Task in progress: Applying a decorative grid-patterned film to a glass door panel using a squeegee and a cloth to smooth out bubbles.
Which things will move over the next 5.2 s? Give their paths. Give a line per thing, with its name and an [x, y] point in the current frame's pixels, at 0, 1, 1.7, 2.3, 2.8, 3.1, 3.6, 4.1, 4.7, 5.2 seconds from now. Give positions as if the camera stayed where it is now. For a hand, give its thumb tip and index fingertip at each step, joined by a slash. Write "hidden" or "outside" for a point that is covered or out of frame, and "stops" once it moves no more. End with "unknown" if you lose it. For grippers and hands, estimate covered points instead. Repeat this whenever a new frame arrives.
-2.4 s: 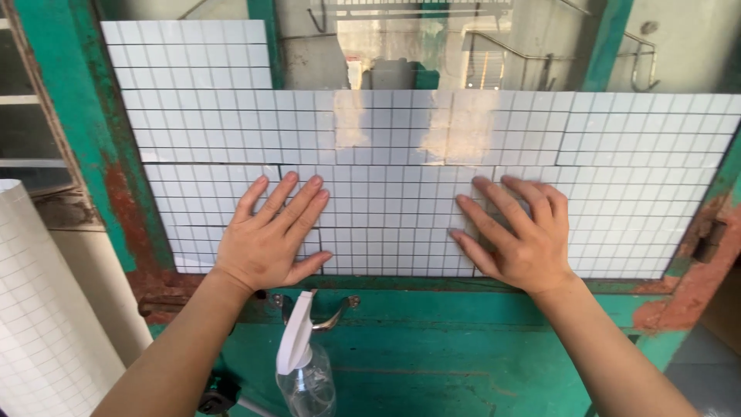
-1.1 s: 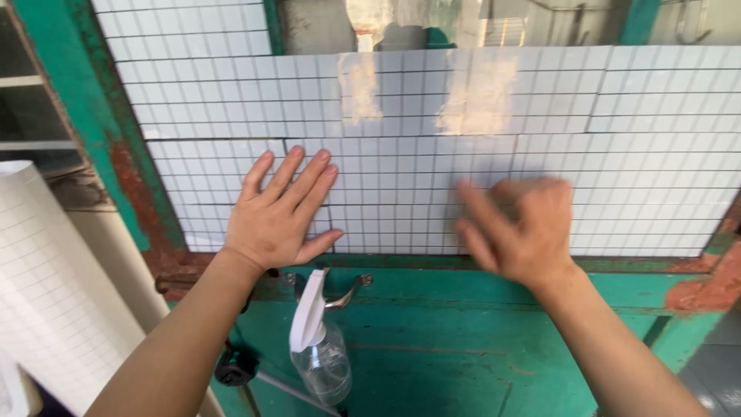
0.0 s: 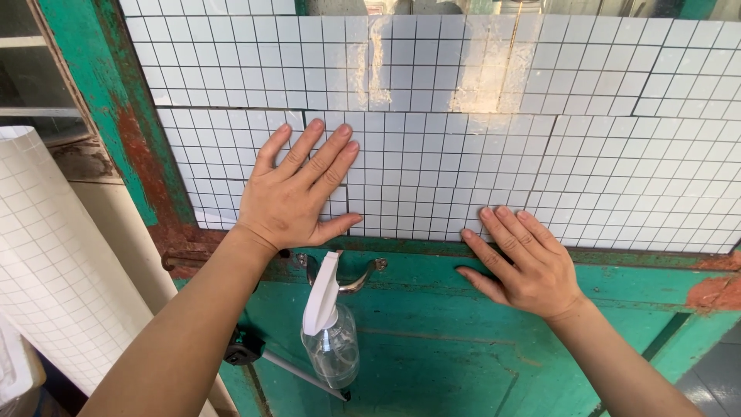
left hand: [363, 215]/[362, 146] [362, 215]/[361, 146] [364, 216]/[362, 146] [340, 204]/[313, 129] [318, 191]/[280, 125] [316, 189]/[276, 128] [314, 189]/[274, 128] [321, 202]/[293, 140] [322, 201]/[293, 139] [319, 200]/[297, 146]
right hand: [461, 265]/[460, 234] [451, 244]/[450, 201] [498, 233]/[496, 202] [388, 206]/[378, 168] [323, 209]/[306, 142] stops

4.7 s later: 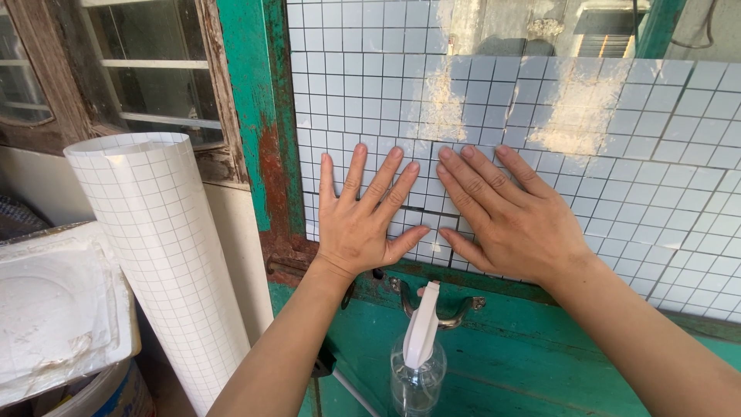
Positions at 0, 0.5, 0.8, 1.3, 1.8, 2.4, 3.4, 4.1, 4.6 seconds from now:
left hand: [432, 228]/[417, 166] [428, 226]/[419, 173] [412, 257]/[418, 223] [402, 264]/[407, 232] [405, 266]/[408, 232] [421, 264]/[414, 205] [423, 267]/[414, 205] [420, 269]/[426, 232] [420, 269]/[427, 233]
right hand: [433, 234]/[435, 167] [434, 235]/[435, 167] [436, 234]/[436, 168] [440, 228]/[435, 168] [440, 229]/[437, 168] [439, 231]/[431, 178] [441, 230]/[434, 177] [442, 229]/[434, 176] [454, 240]/[445, 186]

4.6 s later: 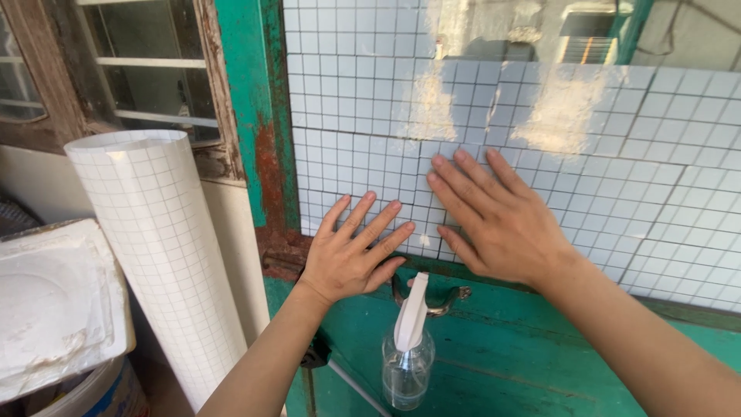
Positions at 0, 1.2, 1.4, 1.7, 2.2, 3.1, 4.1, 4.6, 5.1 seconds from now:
left hand: [407, 259]/[414, 225] [401, 262]/[423, 228] [402, 267]/[421, 230] [411, 257]/[440, 230] [550, 283]/[582, 269] [593, 290]/[597, 259] [591, 282]/[614, 242] [587, 285]/[603, 247] [470, 177]/[477, 111]
right hand: [438, 231]/[430, 180] [636, 347]/[653, 290] [630, 346]/[648, 286] [631, 344]/[644, 285] [629, 345]/[644, 286] [675, 253]/[699, 196] [509, 176]/[510, 106] [508, 176]/[511, 108] [496, 179]/[500, 106]

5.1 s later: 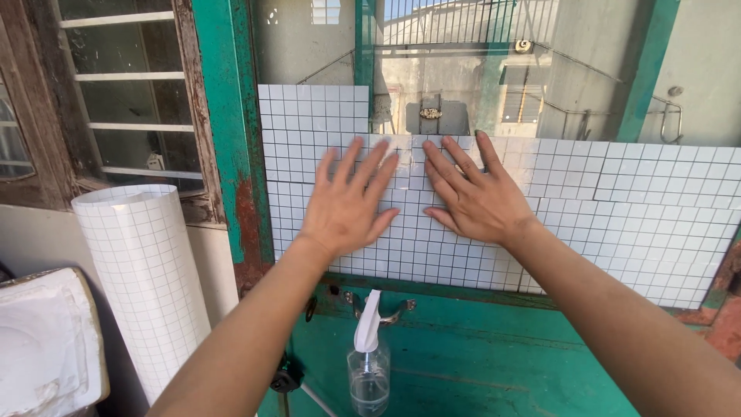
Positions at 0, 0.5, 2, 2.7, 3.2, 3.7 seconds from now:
right hand: [423, 211]/[421, 160] [424, 211]/[416, 161] [442, 201]/[456, 142] [486, 209]/[509, 152] [512, 192]/[517, 152] [512, 192]/[508, 155]

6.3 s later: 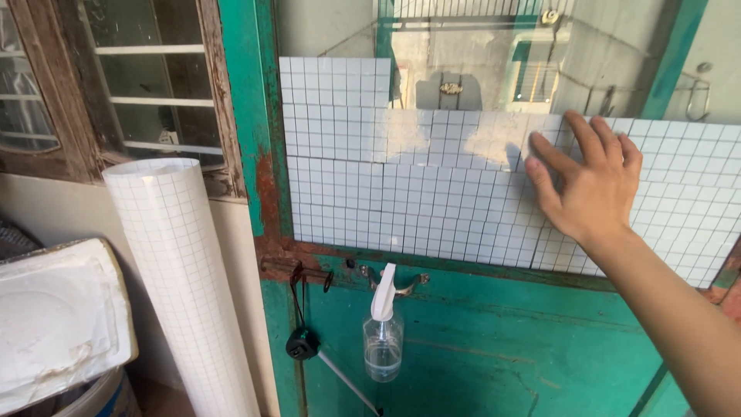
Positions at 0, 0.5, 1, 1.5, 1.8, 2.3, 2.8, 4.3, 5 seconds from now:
pink cloth: hidden [401, 91] [390, 122] [514, 150] [640, 156] [482, 159] [482, 176] [514, 180] [495, 177]
left hand: [506, 396]/[509, 399] [408, 143]/[402, 112] [265, 131]/[234, 138] [265, 139]/[239, 153] [266, 140]/[243, 159] [263, 141]/[240, 157] stops
right hand: [532, 161]/[534, 142] [421, 157]/[426, 97] [370, 131]/[385, 120] [506, 154]/[519, 152] [629, 157]/[656, 157] [455, 170]/[444, 126] [454, 171]/[437, 145] [487, 176]/[480, 119] [462, 169]/[457, 115]

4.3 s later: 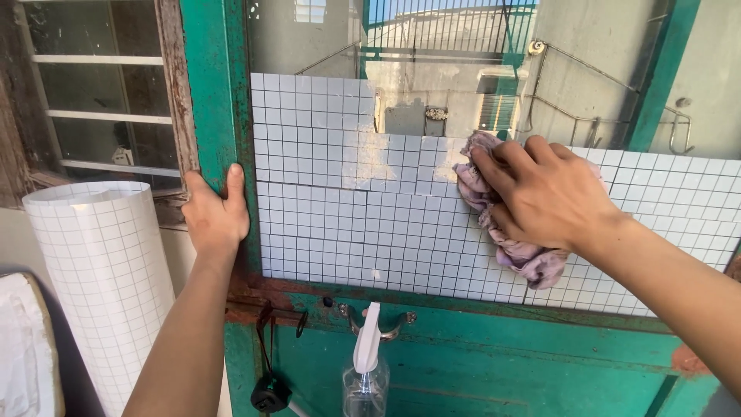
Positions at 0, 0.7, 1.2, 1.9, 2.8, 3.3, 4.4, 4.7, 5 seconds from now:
clear spray bottle with white trigger: [366, 374] [366, 374] [366, 374] [366, 374] [372, 378] [350, 268] [377, 296] [371, 374] [370, 375]
pink cloth: [515, 211] [496, 209] [503, 217] [470, 213] [502, 226] [501, 228] [516, 224] [516, 230] [516, 239]
left hand: [233, 164]/[209, 188] [233, 163]/[206, 186] [235, 164]/[208, 183] [233, 165]/[205, 182] [402, 370]/[372, 311] [407, 218]/[391, 195] [416, 245]/[405, 219] [404, 340]/[388, 328] [397, 387]/[381, 317]
right hand: [486, 207]/[478, 148] [461, 200]/[454, 143] [479, 203]/[467, 143] [444, 195]/[429, 136] [466, 158]/[469, 137] [473, 164]/[470, 145] [458, 209]/[493, 200] [474, 257]/[475, 201] [484, 238]/[488, 217]

